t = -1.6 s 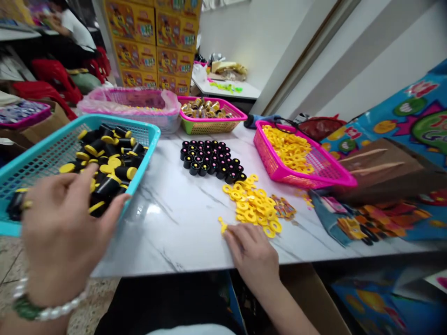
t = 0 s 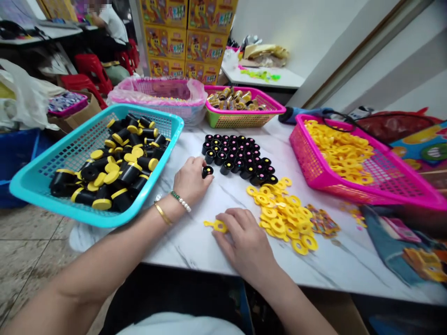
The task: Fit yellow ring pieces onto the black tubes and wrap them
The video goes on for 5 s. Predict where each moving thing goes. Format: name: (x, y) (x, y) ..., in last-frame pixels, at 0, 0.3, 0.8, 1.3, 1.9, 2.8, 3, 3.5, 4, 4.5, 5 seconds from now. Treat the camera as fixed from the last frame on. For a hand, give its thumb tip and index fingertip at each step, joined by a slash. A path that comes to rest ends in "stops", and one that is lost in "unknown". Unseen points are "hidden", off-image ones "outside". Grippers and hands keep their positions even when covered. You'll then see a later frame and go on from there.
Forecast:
black tube: (207, 171) (188, 223) (187, 234) (185, 235) (182, 237) (183, 236) (185, 234) (186, 237) (157, 241) (103, 193) (103, 193)
yellow ring piece: (219, 226) (212, 237) (203, 244) (197, 232) (194, 232) (195, 234) (196, 228) (194, 233) (169, 236) (108, 203) (108, 203)
black tube: hidden hidden hidden hidden hidden hidden hidden hidden hidden (230, 170) (193, 220)
left hand: (209, 175)/(205, 168) (191, 227)/(190, 217) (190, 239)/(190, 228) (193, 239)/(190, 235) (194, 241)/(190, 236) (191, 241)/(190, 229) (190, 238)/(189, 232) (192, 240)/(188, 233) (161, 248)/(153, 230) (172, 246)/(173, 235) (193, 226)/(197, 214)
right hand: (219, 228)/(216, 223) (214, 239)/(209, 238) (191, 243)/(198, 244) (184, 228)/(194, 230) (182, 228)/(193, 232) (185, 221)/(194, 228) (177, 236)/(193, 231) (176, 234)/(191, 231) (223, 202)/(226, 206) (230, 172)/(228, 170) (207, 228)/(201, 222)

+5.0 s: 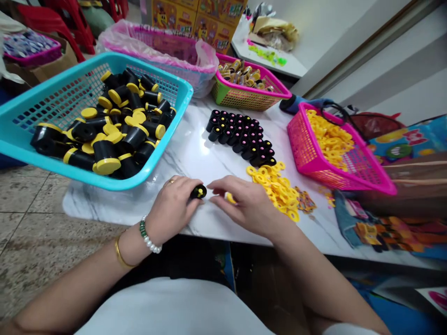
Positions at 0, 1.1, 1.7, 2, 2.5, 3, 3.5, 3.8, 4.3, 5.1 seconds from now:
black tube: (198, 192) (197, 203) (199, 202) (199, 203) (199, 204) (196, 204) (196, 204) (195, 202) (195, 201) (203, 207)
yellow ring piece: (230, 198) (201, 201) (204, 197) (204, 201) (203, 203) (201, 200) (202, 203) (202, 201) (202, 201) (207, 205)
left hand: (198, 197)/(203, 186) (204, 209)/(199, 202) (201, 209)/(195, 206) (202, 210)/(194, 206) (204, 211)/(196, 205) (206, 207)/(202, 212) (209, 210)/(205, 197) (205, 209)/(204, 215) (206, 203)/(203, 196) (202, 208)/(202, 206)
right hand: (216, 198)/(209, 193) (200, 209)/(195, 195) (201, 204)/(196, 192) (201, 207)/(194, 193) (201, 199)/(202, 187) (198, 197)/(203, 196) (202, 196)/(206, 196) (200, 203)/(202, 187) (202, 205)/(203, 193) (196, 200)/(198, 193)

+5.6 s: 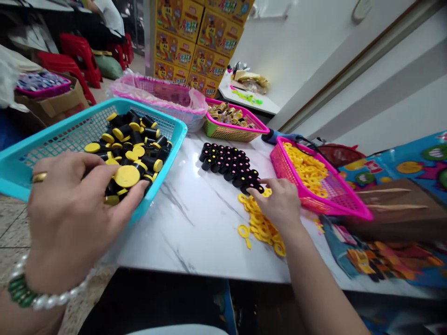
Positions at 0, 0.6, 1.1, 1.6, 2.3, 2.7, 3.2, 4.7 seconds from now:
black tube: (120, 183) (109, 194) stops
yellow ring piece: (127, 176) (111, 207) stops
black tube: (251, 189) (200, 225) (199, 233) (196, 236) stops
yellow ring piece: (244, 232) (241, 231) (238, 231) (221, 215) (200, 237) (201, 238) (199, 237) (197, 234)
left hand: (140, 184)/(124, 175) (193, 243)/(195, 216) (202, 243)/(200, 230) (198, 243)/(196, 233) (198, 242)/(192, 239) (199, 242)/(193, 239) stops
right hand: (252, 185)/(260, 183) (204, 230)/(203, 222) (236, 235)/(242, 230) (222, 217)/(217, 207) (196, 232)/(194, 230) (197, 233)/(196, 230) (196, 231)/(196, 229) (188, 237)/(191, 226)

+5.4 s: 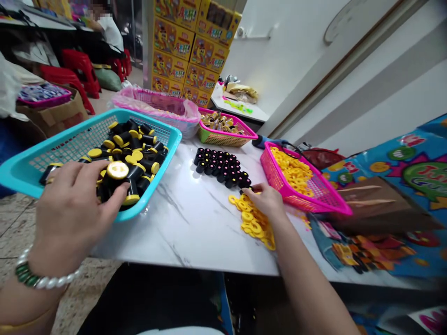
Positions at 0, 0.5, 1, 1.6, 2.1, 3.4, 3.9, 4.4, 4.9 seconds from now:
black tube: (115, 180) (127, 179) stops
yellow ring piece: (117, 169) (126, 177) (133, 184) stops
black tube: (244, 191) (203, 208) (202, 207) (201, 215) (185, 222) (183, 230) stops
yellow ring piece: hidden hidden hidden (217, 212) (205, 206) (188, 225) stops
right hand: (247, 187)/(254, 188) (198, 216)/(199, 206) (255, 223)/(260, 222) (229, 214)/(227, 210) (209, 211)/(204, 206) (184, 221)/(193, 223) (184, 219)/(194, 223) (185, 219)/(193, 223) (191, 217)/(194, 220)

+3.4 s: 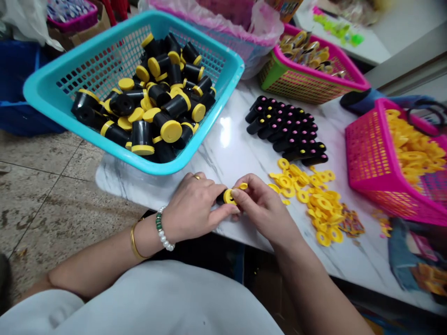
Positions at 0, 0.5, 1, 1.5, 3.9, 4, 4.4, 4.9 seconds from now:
black tube: hidden hidden hidden hidden (255, 181) (247, 181) (238, 187) (223, 197)
yellow ring piece: hidden hidden hidden hidden hidden hidden (281, 192) (233, 228)
left hand: (238, 206)/(223, 201) (231, 207)/(223, 199) (236, 205)/(225, 204) (235, 208)/(231, 192) unknown
right hand: (228, 190)/(237, 194) (230, 188)/(239, 194) (229, 187)/(237, 194) (240, 188)/(240, 190) (259, 186)/(266, 182) (246, 186)/(251, 184) (266, 208)/(277, 183) (233, 244)/(231, 226)

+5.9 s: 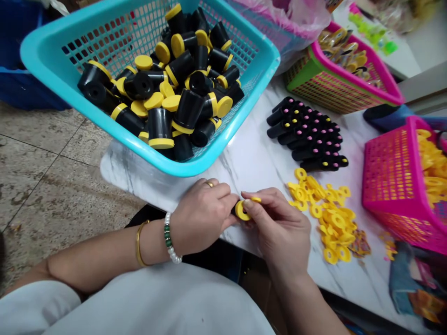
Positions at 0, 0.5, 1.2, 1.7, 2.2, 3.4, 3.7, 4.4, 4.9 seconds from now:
black tube: hidden hidden hidden hidden hidden (282, 123) (282, 123) (272, 181) (263, 181)
yellow ring piece: hidden hidden hidden hidden hidden (286, 212) (322, 193) (300, 189) (282, 183)
left hand: (242, 215)/(233, 207) (238, 215)/(231, 207) (236, 215)/(228, 207) (248, 205)/(240, 228) (240, 219)/(241, 211) (303, 195)/(331, 164) (279, 136)/(275, 118) (264, 190)/(275, 174) (270, 193)/(269, 186)
right hand: (243, 199)/(243, 195) (246, 199)/(252, 203) (239, 196)/(245, 203) (247, 204)/(245, 202) (255, 199)/(257, 205) (284, 218)/(287, 204) (330, 185)/(313, 181) (311, 186)/(297, 193) (288, 176)/(275, 186)

